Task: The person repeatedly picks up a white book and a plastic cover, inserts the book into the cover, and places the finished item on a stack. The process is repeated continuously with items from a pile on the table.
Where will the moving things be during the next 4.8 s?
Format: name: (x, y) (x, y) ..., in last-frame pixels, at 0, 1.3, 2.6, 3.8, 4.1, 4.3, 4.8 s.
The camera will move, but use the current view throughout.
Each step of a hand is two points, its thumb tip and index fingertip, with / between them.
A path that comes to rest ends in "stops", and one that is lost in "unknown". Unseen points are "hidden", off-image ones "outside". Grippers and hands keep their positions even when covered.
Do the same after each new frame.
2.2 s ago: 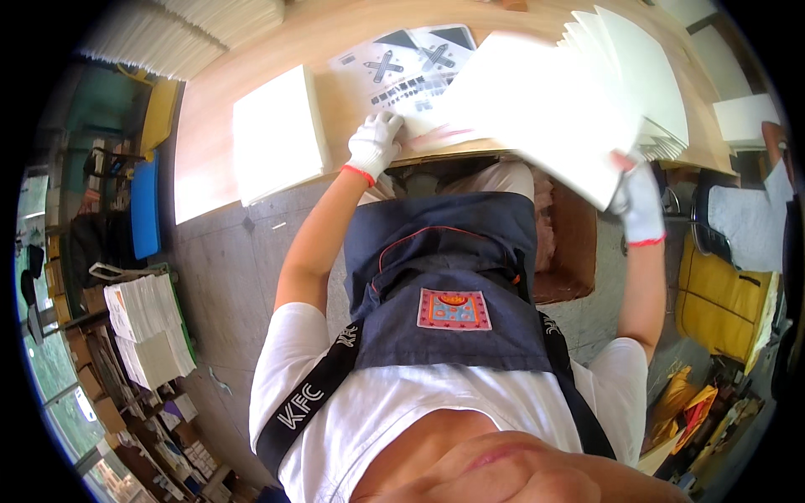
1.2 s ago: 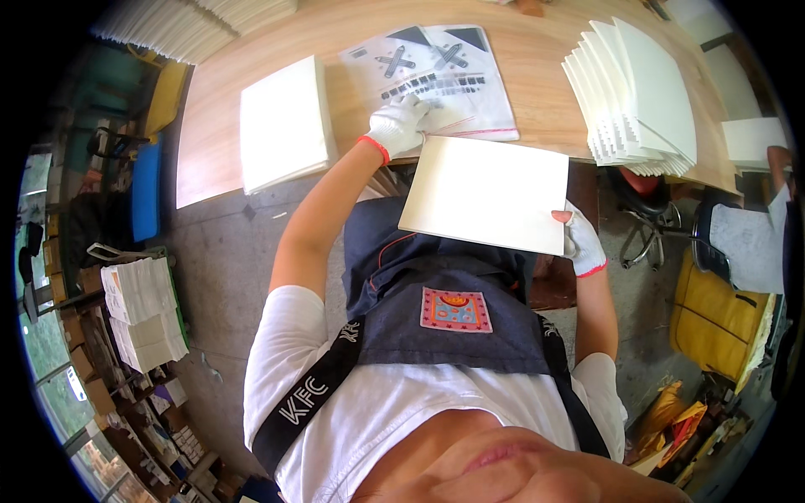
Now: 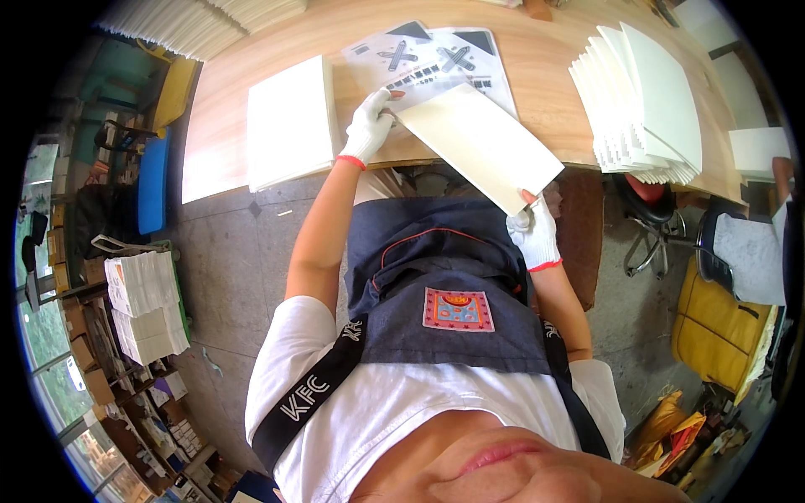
white paper book: (481, 146) (473, 178) (440, 142) (409, 116) (411, 123) (406, 122) (404, 122)
clear printed plastic cover: (409, 75) (429, 119) (432, 125) (412, 123) (414, 130) (409, 129) (404, 122)
left hand: (386, 115)/(401, 99) (436, 169)/(444, 165) (434, 188)/(434, 185) (391, 193)/(396, 197) (381, 203)/(381, 198) (389, 197)/(388, 196) (377, 175)/(376, 179)
right hand: (525, 190)/(521, 181) (497, 239)/(496, 231) (464, 195)/(460, 194) (426, 193)/(425, 190) (572, 220)/(572, 218) (487, 201)/(490, 185) (464, 137)/(471, 132)

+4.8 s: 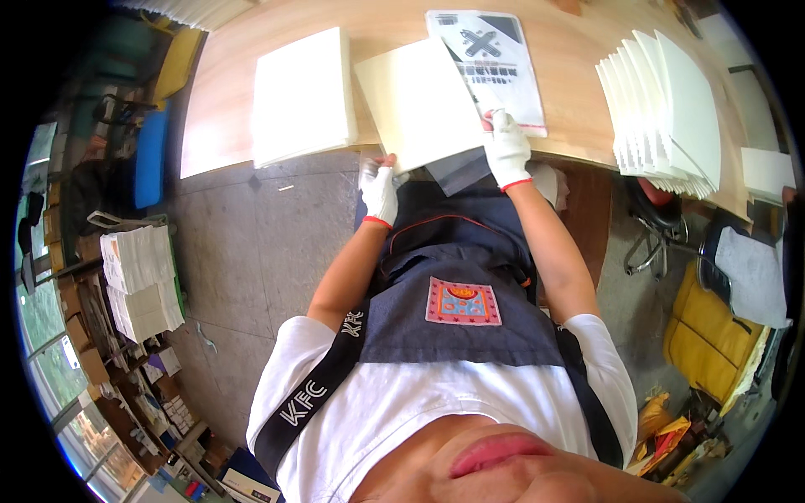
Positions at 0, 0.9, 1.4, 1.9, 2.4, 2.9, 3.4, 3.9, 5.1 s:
white paper book: (420, 103) (306, 94) (291, 100) stops
clear printed plastic cover: (420, 103) (306, 94) (291, 100) stops
white paper book: (691, 104) (691, 104) (691, 104) (689, 109) (687, 104) (679, 128) (612, 128) (512, 172) (474, 139)
clear printed plastic cover: (455, 161) (455, 161) (455, 161) (455, 161) (445, 101) (447, 78) (442, 69) (444, 72) (467, 107)
left hand: (390, 157)/(388, 160) (265, 160)/(261, 142) (249, 160)/(250, 149) (293, 167)/(275, 144) (463, 118)/(470, 92) (464, 136)/(464, 111) (448, 118)/(453, 101) (431, 126)/(444, 108) (474, 181)/(475, 169)
right hand: (483, 124)/(490, 120) (350, 116)/(362, 133) (349, 123)/(354, 129) (669, 143)/(677, 134) (688, 144)/(693, 140) (698, 209)/(679, 197) (671, 193)/(668, 176) (571, 191)/(564, 178) (502, 192)/(495, 187)

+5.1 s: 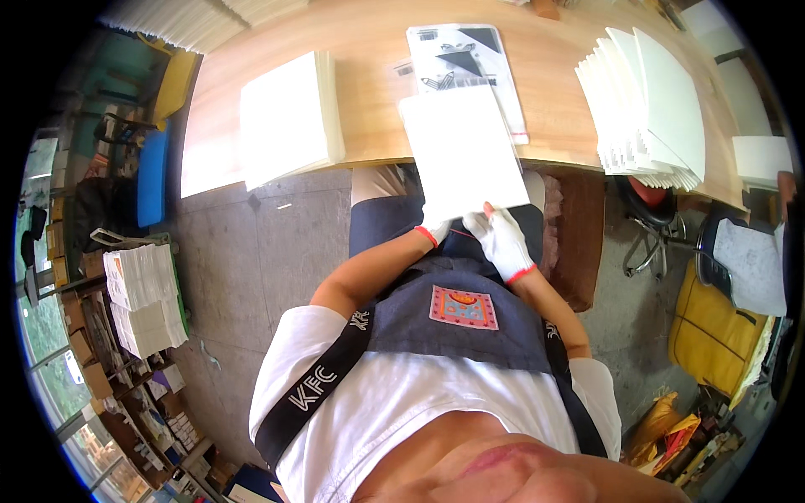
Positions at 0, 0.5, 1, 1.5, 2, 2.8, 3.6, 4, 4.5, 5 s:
white paper book: (463, 151) (452, 110) (441, 119) (442, 119) (426, 114) (286, 119) (296, 114) stops
clear printed plastic cover: (455, 119) (453, 117) (442, 127) (442, 119) (426, 114) (286, 119) (296, 114) stops
white paper book: (670, 98) (670, 98) (670, 98) (670, 98) (670, 98) (670, 98) (670, 105) (669, 105) (672, 91) (505, 204)
left hand: (464, 192)/(465, 180) (420, 184)/(425, 184) (405, 187)/(406, 189) (408, 175)/(400, 177) (376, 154)/(375, 154) (267, 114)/(267, 124) (314, 139)/(311, 115) (416, 149)/(423, 131) (442, 126)/(448, 112) (434, 122)/(444, 112)
right hand: (492, 201)/(484, 197) (447, 185)/(443, 183) (583, 202)/(582, 201) (489, 177)/(495, 168) (476, 159)/(470, 153) (326, 87)/(346, 87) (693, 193)/(685, 185) (695, 173)/(686, 171) (691, 145)/(692, 132) (561, 220)/(553, 206)

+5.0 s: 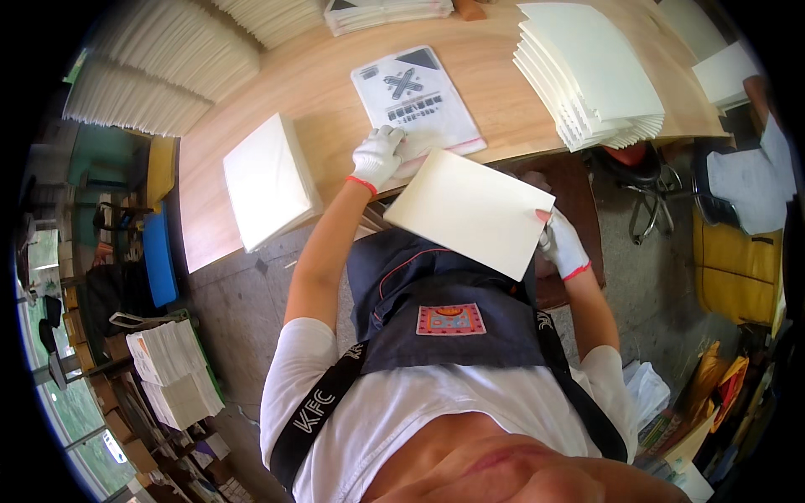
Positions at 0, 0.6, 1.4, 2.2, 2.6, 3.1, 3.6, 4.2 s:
white paper book: (473, 211) (478, 181) (469, 184) (468, 184) (454, 182) (424, 126) (416, 130) (413, 139)
clear printed plastic cover: (416, 107) (412, 104) (411, 108) (409, 117) (433, 136) (427, 132) (420, 137) (414, 139)
left hand: (393, 153)/(400, 142) (386, 147)/(399, 139) (395, 167)/(384, 154) (414, 167)/(408, 161) (457, 198)/(453, 186) (422, 198)/(427, 198) (397, 206)/(403, 208) (389, 203)/(385, 205)
right hand: (537, 210)/(527, 199) (539, 202)/(534, 196) (531, 207)/(527, 202) (527, 205)/(523, 198) (506, 213)/(498, 210) (457, 190)/(448, 187) (464, 179)/(463, 182) (473, 191)/(475, 181)

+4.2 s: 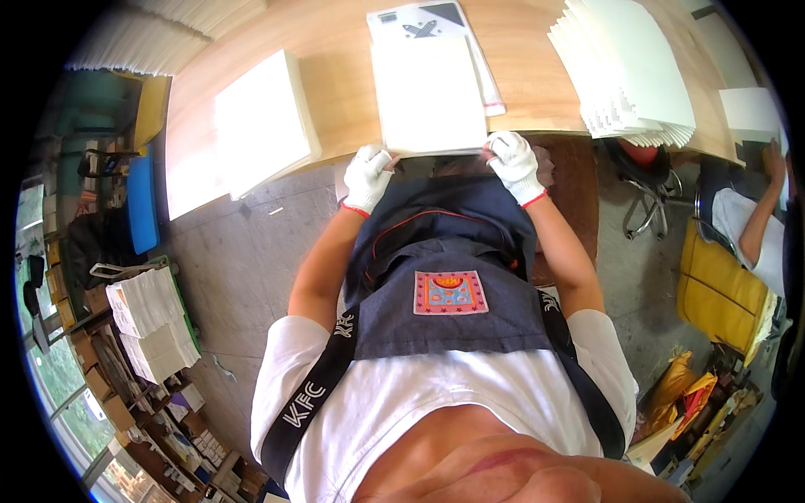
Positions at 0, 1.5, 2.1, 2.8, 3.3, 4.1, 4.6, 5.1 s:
white paper book: (429, 94) (256, 125) stops
clear printed plastic cover: (429, 94) (256, 125) stops
white paper book: (644, 57) (640, 56) (639, 82) (473, 83) (447, 80) (441, 84) (486, 130) (485, 178)
clear printed plastic cover: (425, 26) (425, 26) (425, 26) (425, 26) (425, 26) (425, 26) (425, 26) (431, 59)
left hand: (393, 158)/(387, 160) (294, 212)/(293, 200) (380, 174)/(390, 167) (396, 58)/(386, 33) (387, 72)/(376, 56) (386, 85)/(376, 74) (421, 92)/(407, 77) (402, 110)/(409, 94)
right hand: (484, 157)/(487, 147) (647, 127)/(632, 133) (648, 135)/(637, 135) (544, 128)/(549, 137) (508, 101)/(520, 107) (512, 104)/(525, 111) (556, 153)/(548, 146) (557, 187)/(541, 175)

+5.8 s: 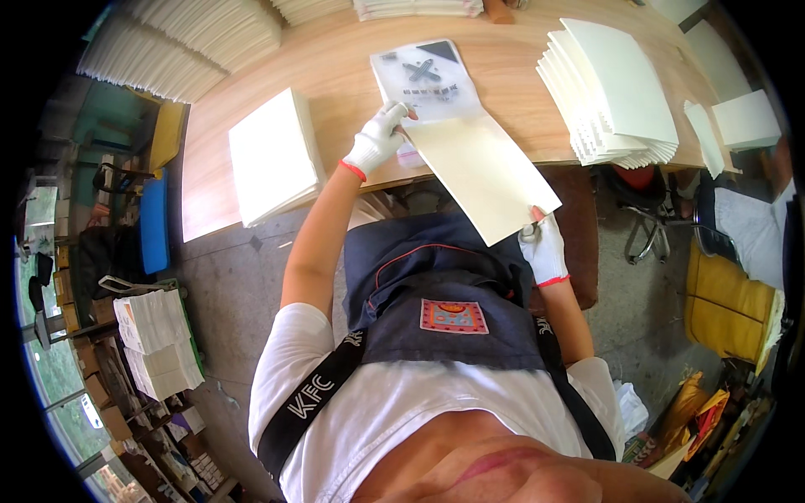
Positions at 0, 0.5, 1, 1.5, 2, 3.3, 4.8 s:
white paper book: (482, 174) (469, 187) (446, 178) (448, 188) (443, 127) (440, 134) (270, 154)
clear printed plastic cover: (429, 93) (419, 111) (409, 124) (413, 133) (435, 135) (431, 143) (245, 161)
left hand: (397, 130)/(413, 119) (455, 164)/(442, 150) (446, 189)/(444, 176) (435, 196)/(447, 191) (447, 209)/(454, 208) (392, 202)/(391, 198) (246, 215)/(242, 201)
right hand: (535, 207)/(533, 200) (520, 225)/(513, 220) (485, 212)/(481, 210) (492, 224)/(489, 221) (478, 186)/(466, 179) (560, 224)/(562, 220) (313, 162)/(328, 169)

